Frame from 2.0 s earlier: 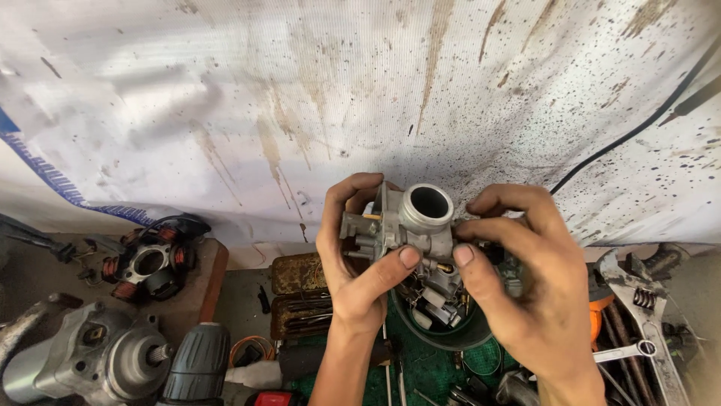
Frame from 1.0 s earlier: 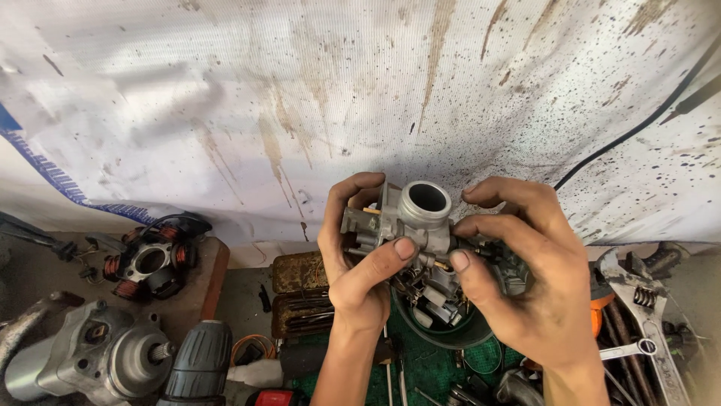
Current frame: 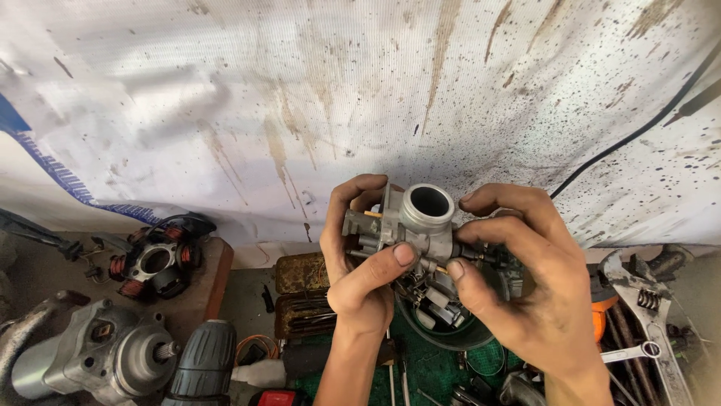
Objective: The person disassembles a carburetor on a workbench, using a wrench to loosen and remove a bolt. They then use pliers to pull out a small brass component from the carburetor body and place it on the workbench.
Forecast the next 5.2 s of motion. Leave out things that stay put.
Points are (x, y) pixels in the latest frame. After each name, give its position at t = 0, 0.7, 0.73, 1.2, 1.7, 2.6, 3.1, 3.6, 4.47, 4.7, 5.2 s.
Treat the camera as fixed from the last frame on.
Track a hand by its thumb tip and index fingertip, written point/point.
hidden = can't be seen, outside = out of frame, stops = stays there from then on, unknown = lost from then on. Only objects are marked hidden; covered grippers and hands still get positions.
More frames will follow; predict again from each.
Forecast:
black choke plunger with brass tip: (475, 254) (484, 265) (484, 265) (470, 257) (472, 265) (476, 260) (477, 259) (472, 261) (473, 261) (474, 264) (467, 267)
left hand: (401, 255)/(381, 179) (414, 263)/(397, 182) (413, 262)/(396, 182) (402, 265)/(376, 185) (400, 264)/(383, 186) (405, 266)/(378, 188) (406, 267)/(379, 188) (399, 267)/(378, 189) (402, 269)/(381, 189) (402, 271)/(381, 190) (390, 271)/(376, 191)
right hand: (452, 266)/(466, 234) (465, 279)/(484, 256) (464, 280)/(484, 257) (454, 271)/(462, 242) (459, 278)/(469, 249) (458, 277)/(469, 245) (460, 272)/(465, 246) (461, 273)/(466, 245) (461, 275)/(466, 251) (458, 280)/(466, 253) (452, 281)/(469, 242)

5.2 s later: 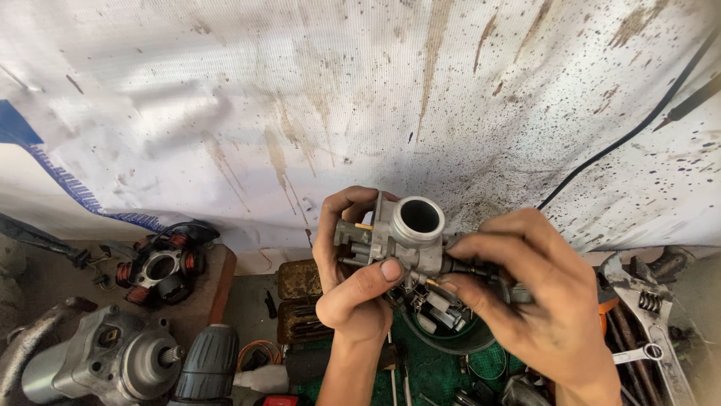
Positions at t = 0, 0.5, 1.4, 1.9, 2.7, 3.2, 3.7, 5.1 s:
silver carburetor body: (399, 242) (388, 237) (387, 232) (388, 235) (380, 234) (391, 240) (390, 239) (384, 238)
black choke plunger with brass tip: (463, 266) (452, 258) (452, 246) (452, 254) (450, 254) (456, 264) (456, 259) (454, 257)
left hand: (387, 270)/(374, 193) (376, 266)/(358, 190) (377, 257)/(357, 192) (376, 260)/(357, 191) (362, 257)/(354, 193) (377, 264)/(364, 196) (377, 263)/(362, 195) (372, 262)/(358, 195)
right hand: (449, 280)/(465, 242) (478, 270)/(473, 251) (474, 277)/(484, 262) (487, 264)/(482, 247) (478, 284)/(477, 247) (481, 288)/(495, 281) (484, 286)/(495, 245) (501, 271)/(503, 234)

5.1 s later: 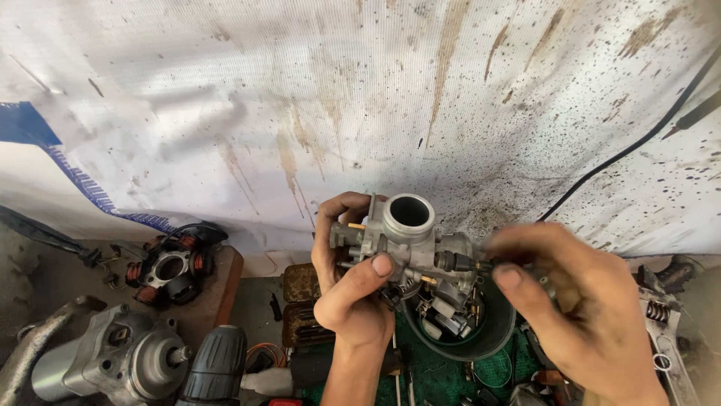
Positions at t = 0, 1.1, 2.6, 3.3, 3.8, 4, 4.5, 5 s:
silver carburetor body: (392, 241) (392, 245) (392, 250) (392, 265) (405, 270) (411, 269) (410, 259) (414, 229)
black choke plunger with brass tip: (460, 263) (466, 270) (459, 271) (448, 309) (464, 322) (473, 321) (466, 304) (450, 281)
left hand: (381, 264)/(367, 199) (377, 267)/(364, 199) (381, 235)/(369, 201) (382, 262)/(376, 225) (398, 270)/(393, 232) (411, 276)/(402, 233) (404, 255)/(401, 221) (404, 216)/(370, 184)
right hand: (506, 277)/(508, 241) (516, 267)/(494, 265) (483, 285)/(480, 288) (472, 320)/(472, 302) (470, 329)/(471, 321) (479, 324)/(484, 321) (465, 303)/(485, 291) (443, 288)/(453, 286)

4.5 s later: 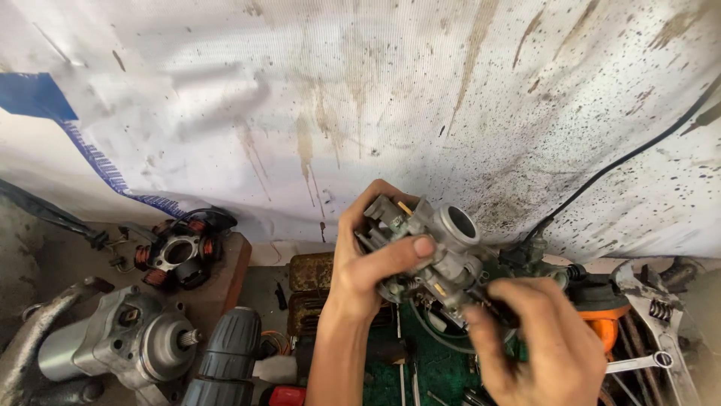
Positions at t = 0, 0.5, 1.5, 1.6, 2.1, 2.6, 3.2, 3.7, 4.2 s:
silver carburetor body: (426, 250) (431, 221) (433, 228) (364, 205) (430, 232) (476, 231) (472, 229) (467, 230) (505, 250)
black choke plunger with brass tip: (480, 297) (465, 274) (439, 299) (377, 357) (458, 320) (505, 330) (510, 314) (512, 314) (587, 267)
left hand: (422, 246)/(417, 212) (423, 206)/(385, 174) (418, 194)/(387, 163) (331, 173)/(366, 161) (365, 188)/(396, 173) (401, 199)/(494, 202) (407, 204)/(497, 207) (401, 198)/(493, 203) (433, 221)/(510, 224)
right hand: (479, 296)/(500, 284) (457, 281)/(467, 279) (415, 349)/(427, 337) (384, 394)/(389, 375) (476, 338)/(475, 328) (512, 352)/(515, 329) (535, 336)/(523, 299) (535, 337)/(533, 282) (596, 299)/(568, 286)

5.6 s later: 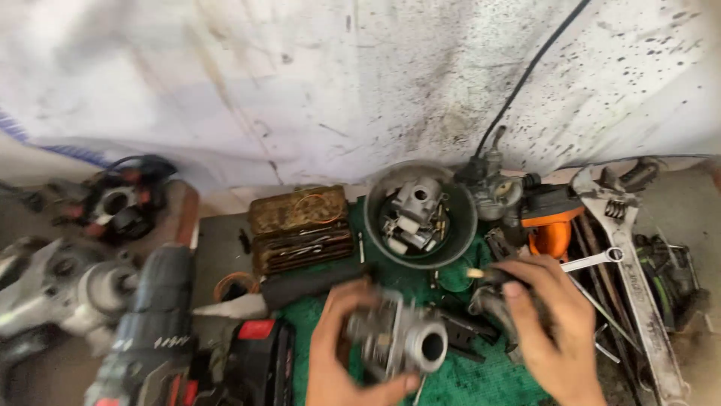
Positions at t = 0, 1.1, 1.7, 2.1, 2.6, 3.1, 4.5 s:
silver carburetor body: (397, 336) (354, 344) (340, 366) (358, 371) (342, 322) (357, 323) (315, 357)
black choke plunger with brass tip: (493, 277) hidden (395, 278) (404, 280) (474, 290) (450, 294) (389, 295)
left hand: (409, 366)/(373, 287) (365, 378)/(319, 327) (337, 393)/(306, 338) (345, 373)/(329, 340) (346, 355)/(315, 303) (388, 346)/(324, 296) (336, 378)/(286, 330)
right hand: (510, 283)/(506, 265) (413, 320)/(409, 298) (402, 303)/(392, 280) (411, 295)/(409, 267) (486, 306)/(498, 299) (461, 307)/(474, 302) (404, 302)/(405, 285)

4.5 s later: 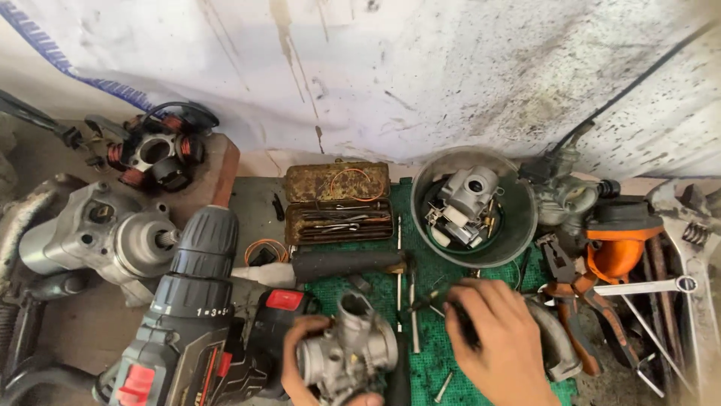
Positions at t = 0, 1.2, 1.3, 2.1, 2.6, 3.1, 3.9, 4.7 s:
silver carburetor body: (348, 353) (374, 318) (373, 324) (361, 295) (404, 307) (404, 331) (355, 362) (322, 369)
black choke plunger with brass tip: (434, 299) (469, 278) (474, 272) (465, 325) (473, 354) (483, 300) (453, 301) (448, 335)
left hand: (372, 382)/(317, 317) (414, 343)/(358, 316) (415, 345)/(363, 326) (336, 295)/(348, 271) (387, 361)/(361, 273) (419, 387)/(376, 316) (362, 403)/(363, 338) (461, 404)/(428, 342)
right hand: (450, 309)/(454, 291) (472, 277)/(475, 265) (479, 269)/(486, 258) (452, 332)/(450, 321) (443, 355)/(458, 316) (476, 311)/(467, 290) (470, 306)/(485, 264) (471, 336)/(471, 308)

